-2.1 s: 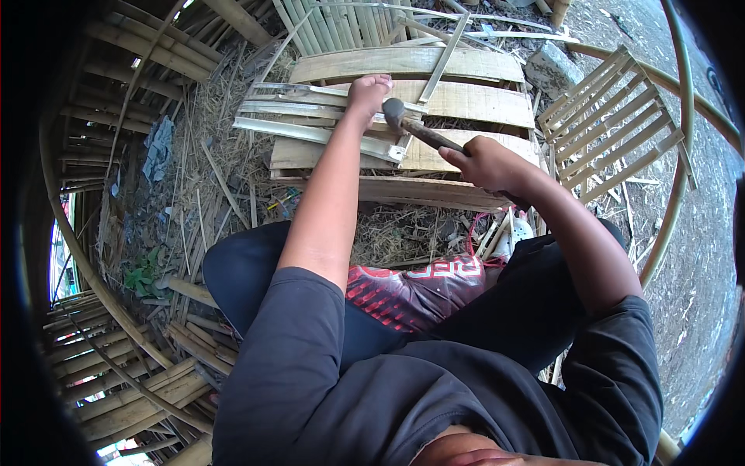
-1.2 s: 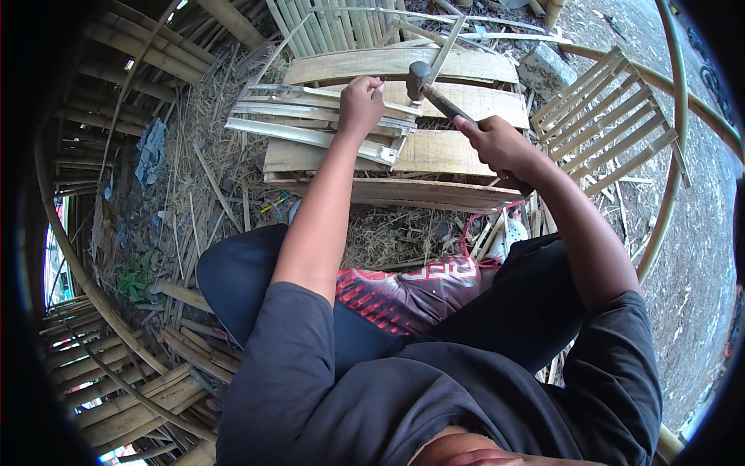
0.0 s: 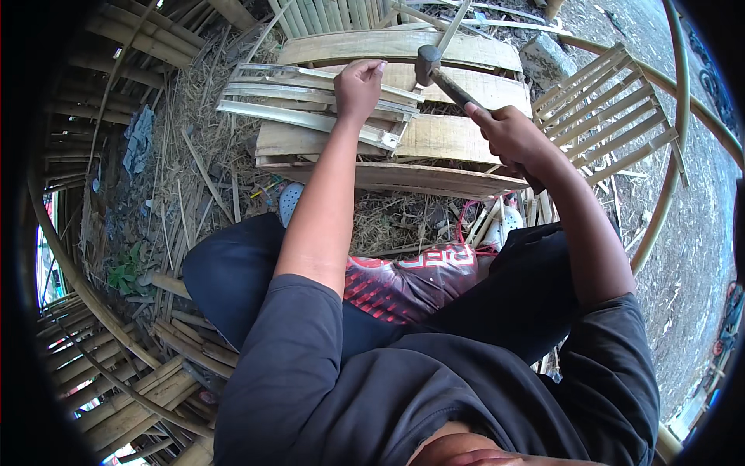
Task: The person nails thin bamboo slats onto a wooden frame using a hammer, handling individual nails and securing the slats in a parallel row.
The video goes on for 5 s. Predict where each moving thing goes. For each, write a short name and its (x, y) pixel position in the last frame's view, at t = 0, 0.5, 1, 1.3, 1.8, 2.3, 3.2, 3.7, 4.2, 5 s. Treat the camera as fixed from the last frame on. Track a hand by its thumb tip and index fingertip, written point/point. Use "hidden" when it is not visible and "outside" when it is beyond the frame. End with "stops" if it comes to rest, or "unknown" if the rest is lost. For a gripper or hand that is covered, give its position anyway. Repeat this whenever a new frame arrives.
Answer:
hammer with wooden handle: (449, 87) (462, 80) (454, 81) (453, 87) (444, 92) (445, 80) (441, 81) (442, 75) (436, 82) (440, 73)
left hand: (380, 66)/(379, 64) (400, 81)/(400, 73) (412, 94)/(412, 86) (411, 94)/(410, 87) (414, 94)/(409, 89) (414, 94)/(409, 89) (415, 97)/(413, 92) (415, 97)/(412, 93) (418, 98)/(411, 91) (418, 99)/(412, 82)

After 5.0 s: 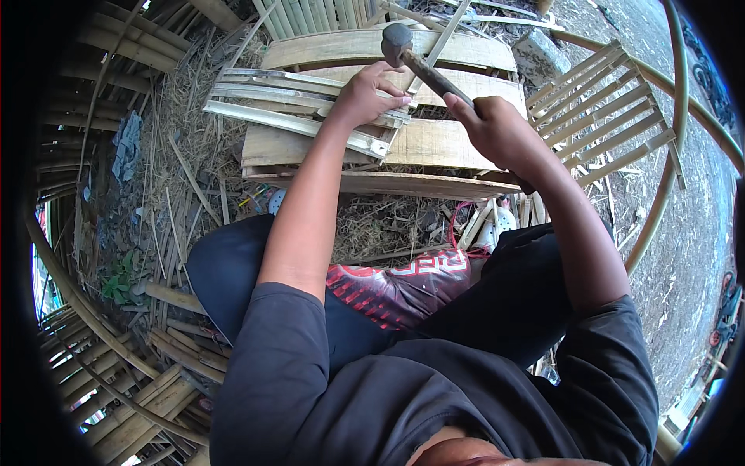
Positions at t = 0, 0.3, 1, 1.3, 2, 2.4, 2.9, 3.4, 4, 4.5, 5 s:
hammer with wooden handle: (428, 77) (423, 73) (430, 79) (426, 79) (417, 81) (423, 65) (425, 98) (420, 60) (427, 94) (397, 80) (457, 61)
left hand: (406, 103)/(399, 84) (406, 104)/(397, 95) (398, 101)/(398, 95) (368, 85)/(385, 73) (366, 81)/(356, 55) (369, 84)/(353, 52) (369, 84)/(353, 41) (371, 81)/(353, 44) (371, 79)/(355, 45) (369, 80)/(350, 52) (380, 87)/(391, 85)
right hand: (445, 104)/(474, 138) (445, 104)/(473, 138) (445, 104)/(474, 139) (443, 100)/(476, 137) (435, 101)/(476, 140) (436, 90)/(474, 128) (441, 109)/(474, 147) (437, 88)/(470, 129) (440, 107)/(473, 145) (421, 110)/(465, 140) (470, 89)/(494, 118)

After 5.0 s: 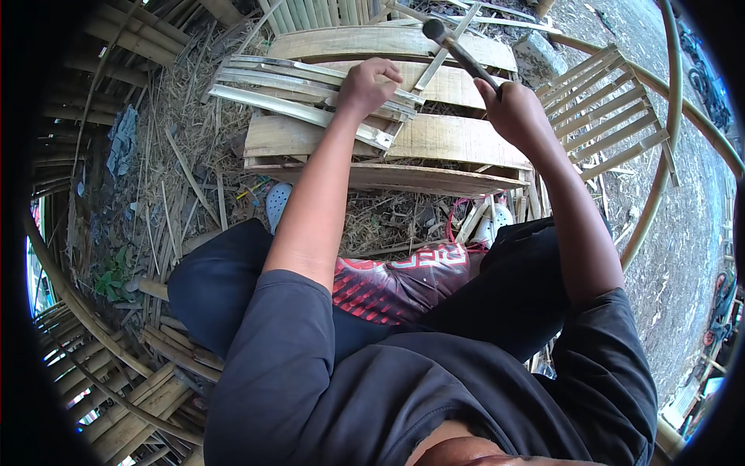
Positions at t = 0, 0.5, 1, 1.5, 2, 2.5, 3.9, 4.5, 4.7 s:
hammer with wooden handle: (464, 59) (473, 92) (476, 93) (476, 93) (476, 93) (478, 92) (444, 102) (437, 102) (437, 81)
left hand: (389, 82)/(398, 80) (397, 98)/(405, 95) (411, 94)/(412, 91) (414, 92)/(409, 89) (411, 93)/(406, 88) (413, 96)/(407, 90) stops
right hand: (477, 87)/(498, 116) (484, 127)/(488, 125) (423, 112)/(423, 108) (418, 109)/(428, 109) (418, 108)/(420, 106) (481, 125)/(494, 125) (445, 118)/(475, 152) (444, 124)/(472, 151) (442, 110)/(469, 142)

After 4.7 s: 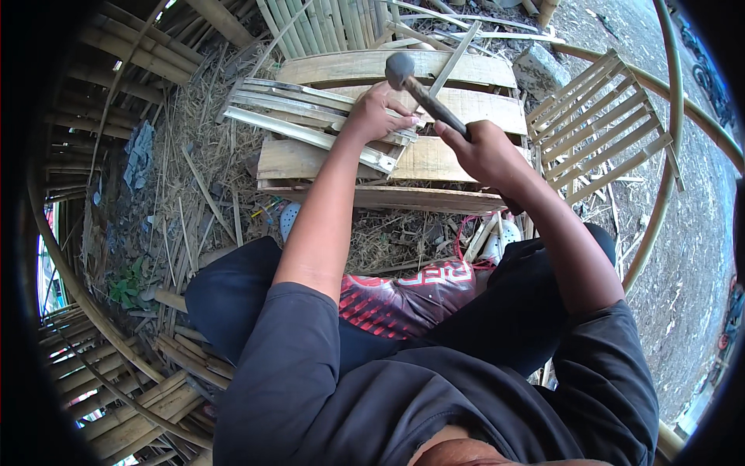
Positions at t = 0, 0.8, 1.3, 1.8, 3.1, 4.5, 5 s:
hammer with wooden handle: (430, 104) (430, 125) (430, 107) (430, 116) (441, 118) stops
left hand: (412, 123)/(404, 112) (410, 123)/(405, 114) (413, 123)/(404, 114) (406, 123)/(405, 97) (413, 121)/(408, 113) (409, 121)/(406, 116) (409, 122)/(403, 117)
right hand: (436, 132)/(466, 161) (436, 139)/(464, 165) (440, 131)/(469, 164) (439, 137)/(466, 161) (448, 138)/(475, 162) (456, 134)/(483, 158) (456, 134)/(481, 156)

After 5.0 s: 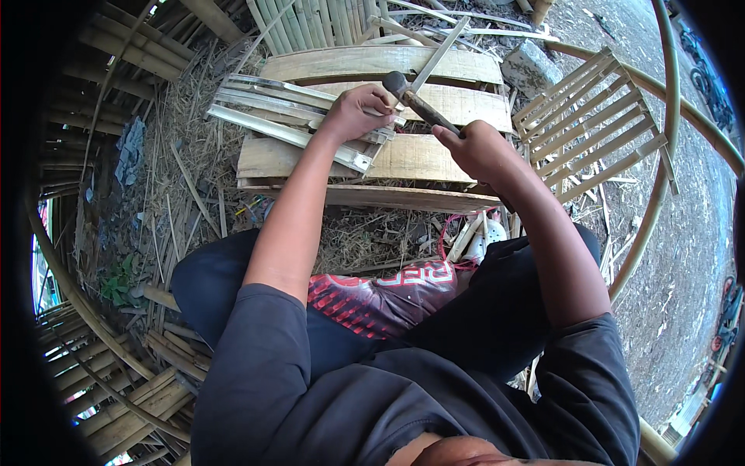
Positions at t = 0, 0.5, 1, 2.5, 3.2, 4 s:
hammer with wooden handle: (426, 113) (426, 110) (414, 117) (396, 88) (410, 116) (418, 96)
left hand: (392, 120)/(386, 115) (353, 91)/(357, 76) (361, 98)/(346, 66) (360, 92)/(344, 68) (360, 91)/(343, 67) (356, 94)/(336, 66)
right hand: (436, 132)/(464, 155) (433, 127)/(465, 163) (426, 134)/(458, 159) (408, 107)/(444, 144) (417, 129)/(448, 159) (429, 114)/(460, 157)

